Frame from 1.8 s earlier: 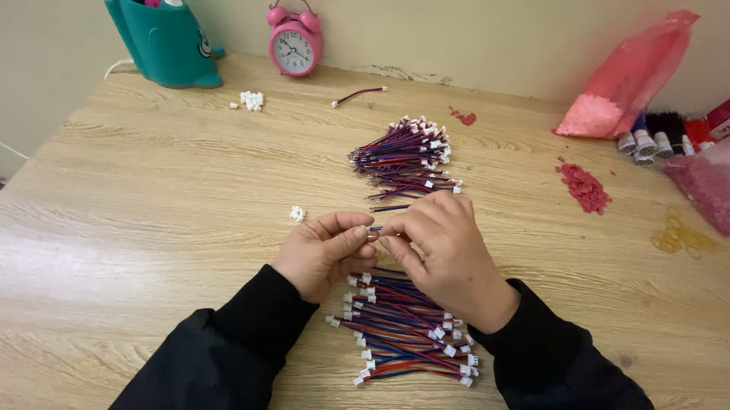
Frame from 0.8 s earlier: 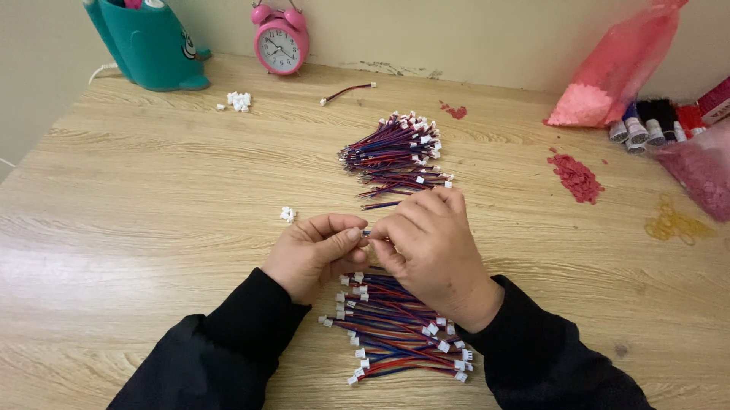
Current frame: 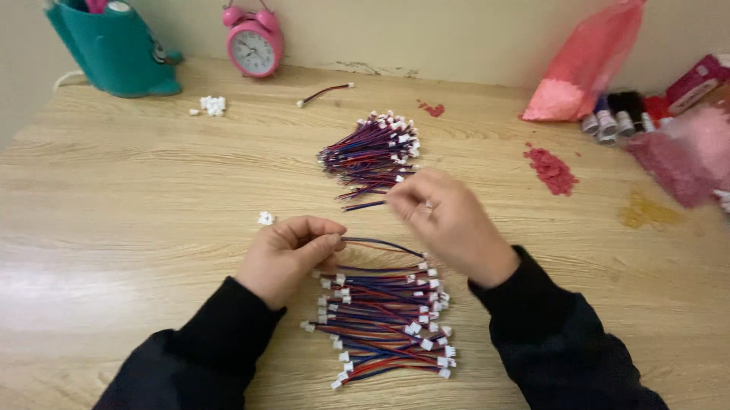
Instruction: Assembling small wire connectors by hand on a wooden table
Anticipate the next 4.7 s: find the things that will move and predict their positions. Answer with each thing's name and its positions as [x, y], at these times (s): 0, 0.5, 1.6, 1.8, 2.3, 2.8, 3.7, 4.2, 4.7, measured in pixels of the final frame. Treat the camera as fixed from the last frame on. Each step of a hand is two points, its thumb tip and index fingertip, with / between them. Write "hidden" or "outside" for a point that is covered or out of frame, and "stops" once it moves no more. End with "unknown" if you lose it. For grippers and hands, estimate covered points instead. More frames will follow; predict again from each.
red and blue wire lead: [383, 245] [375, 265] [375, 265] [375, 265] [375, 265] [375, 265] [375, 265] [375, 265] hidden
red and blue wire lead: [367, 205] [388, 202] [343, 234] [337, 245] [366, 218] [356, 241] [358, 230] [354, 221] [359, 233]
left hand: [339, 240]/[341, 235] [342, 247]/[345, 242] [350, 239]/[349, 207] [354, 241]/[354, 249] [327, 228]/[331, 228] [350, 242]/[353, 245] [348, 226]/[348, 227] [338, 222]/[345, 226] [343, 231]/[347, 233]
right hand: [393, 198]/[389, 200] [422, 208]/[426, 198] [361, 238]/[357, 217] [356, 244]/[351, 226] [405, 212]/[401, 185] [354, 241]/[352, 244] [367, 230]/[364, 239] [366, 217]/[363, 233] [361, 234]/[364, 240]

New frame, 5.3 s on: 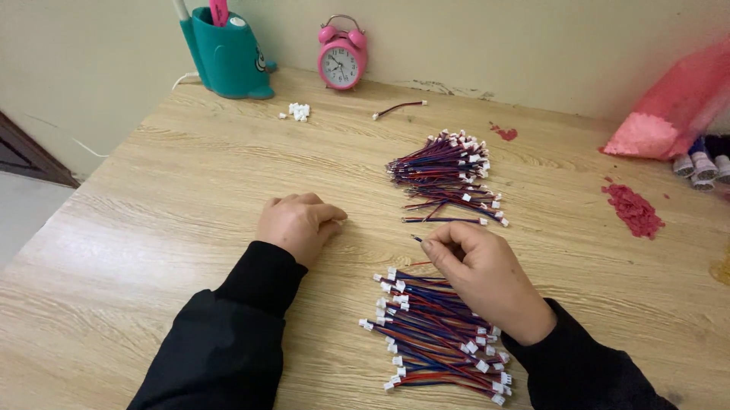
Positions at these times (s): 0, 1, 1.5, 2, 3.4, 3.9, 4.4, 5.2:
small white connector housing: hidden [402, 234] [408, 241] [410, 243] [411, 248] [414, 250] [405, 237] [406, 237]
left hand: [339, 226]/[340, 217] [400, 236]/[400, 223] [403, 241]/[409, 233] [404, 243]/[410, 236] [406, 247]/[412, 234] [411, 247]/[415, 241] [400, 236]/[406, 233] [400, 238]/[405, 232]
right hand: [430, 245]/[426, 252] [429, 250]/[429, 256] [429, 248]/[431, 255] [430, 251]/[434, 258] [430, 253]/[435, 263] [429, 250]/[431, 258] [425, 241]/[415, 237] [430, 242]/[437, 252]

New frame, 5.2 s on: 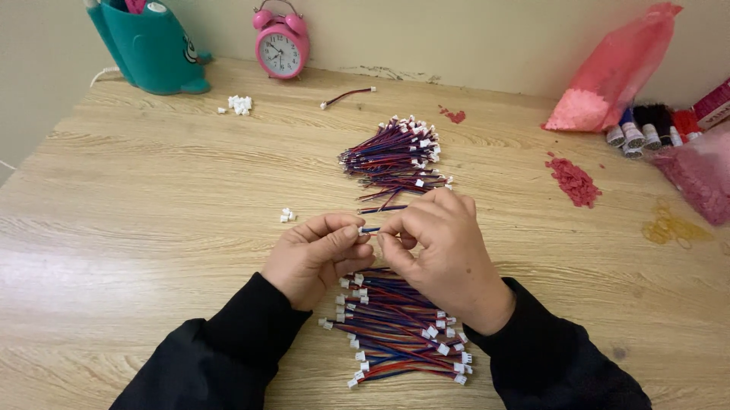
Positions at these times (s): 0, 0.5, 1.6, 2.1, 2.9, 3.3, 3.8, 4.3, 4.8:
red and blue wire lead: [374, 230] [374, 232] [389, 264] stops
red and blue wire lead: [390, 208] [390, 208] [411, 200] [402, 205] [361, 249] [380, 229] [373, 250] [378, 233] [374, 230]
small white connector housing: [360, 230] [361, 232] [349, 268] hidden hidden hidden hidden hidden hidden
left hand: [353, 231]/[359, 224] [354, 230]/[361, 225] [353, 244]/[359, 237] [367, 232]/[364, 203] [378, 244]/[383, 236] [346, 236]/[352, 237] [370, 251]/[373, 254] [367, 236]/[367, 231] [364, 233]/[367, 236]
right hand: [381, 234]/[388, 244] [380, 232]/[387, 245] [436, 211]/[437, 205] [432, 206]/[430, 199] [386, 246]/[374, 241] [418, 225]/[404, 218] [379, 251]/[376, 255] [398, 233]/[395, 243] [390, 231]/[384, 222]

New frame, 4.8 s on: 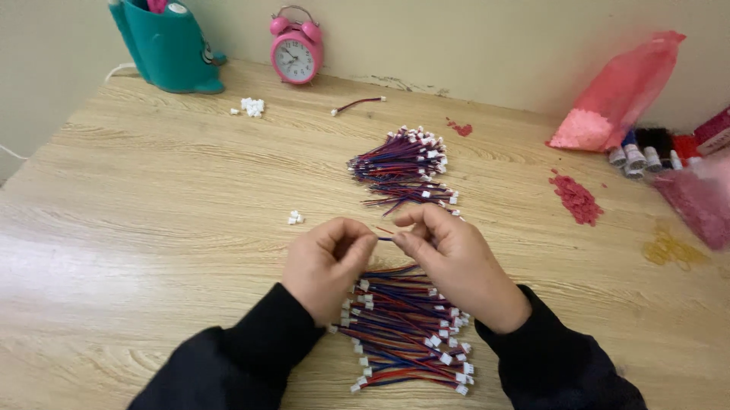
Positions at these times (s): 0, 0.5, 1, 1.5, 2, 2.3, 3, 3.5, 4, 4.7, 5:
small white connector housing: hidden hidden hidden hidden hidden [356, 231] [361, 235] [367, 237] [371, 242] stops
left hand: [373, 238]/[376, 241] [376, 241]/[373, 248] [304, 228]/[305, 217] [300, 231]/[305, 220] [325, 216]/[326, 209] [362, 237]/[360, 221] [357, 229]/[367, 229] [362, 235]/[371, 229] [364, 240]/[374, 235] stops
right hand: [400, 237]/[394, 228] [391, 244]/[397, 256] [395, 242]/[395, 250] [395, 247]/[395, 252] [394, 247]/[394, 251] [393, 245]/[394, 251] [389, 248]/[392, 254] [389, 247]/[395, 253] [392, 248]/[397, 254] [395, 250]/[399, 258] [396, 252]/[403, 258]

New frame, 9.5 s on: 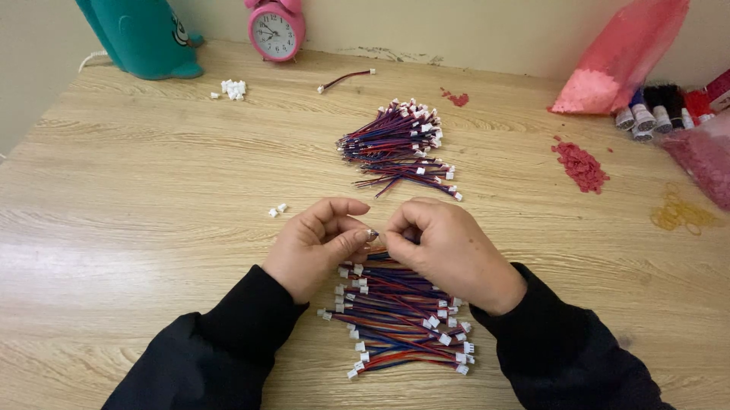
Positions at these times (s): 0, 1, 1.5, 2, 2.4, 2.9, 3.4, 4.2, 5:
red and blue wire lead: [381, 235] [376, 232] [376, 229] [374, 227] [375, 228] [364, 227] [368, 222] [370, 222] [388, 232]
small white connector housing: [371, 232] [369, 232] [369, 228] [367, 226] [368, 225] [356, 217] [355, 219] [359, 221] [358, 224]
left hand: [366, 233]/[365, 211] [364, 230]/[367, 222] [366, 226]/[368, 224] [364, 223]/[367, 223] [362, 223]/[367, 226] [353, 216]/[356, 217] [349, 214]/[351, 202] [353, 217]/[355, 204] [358, 223]/[359, 211]
right hand: [384, 237]/[391, 240] [383, 235]/[381, 241] [381, 231]/[383, 237] [384, 229]/[377, 236] [381, 227]/[382, 234] [365, 234]/[361, 230] [372, 230]/[376, 233] [379, 222]/[384, 232] [429, 182]/[420, 175]

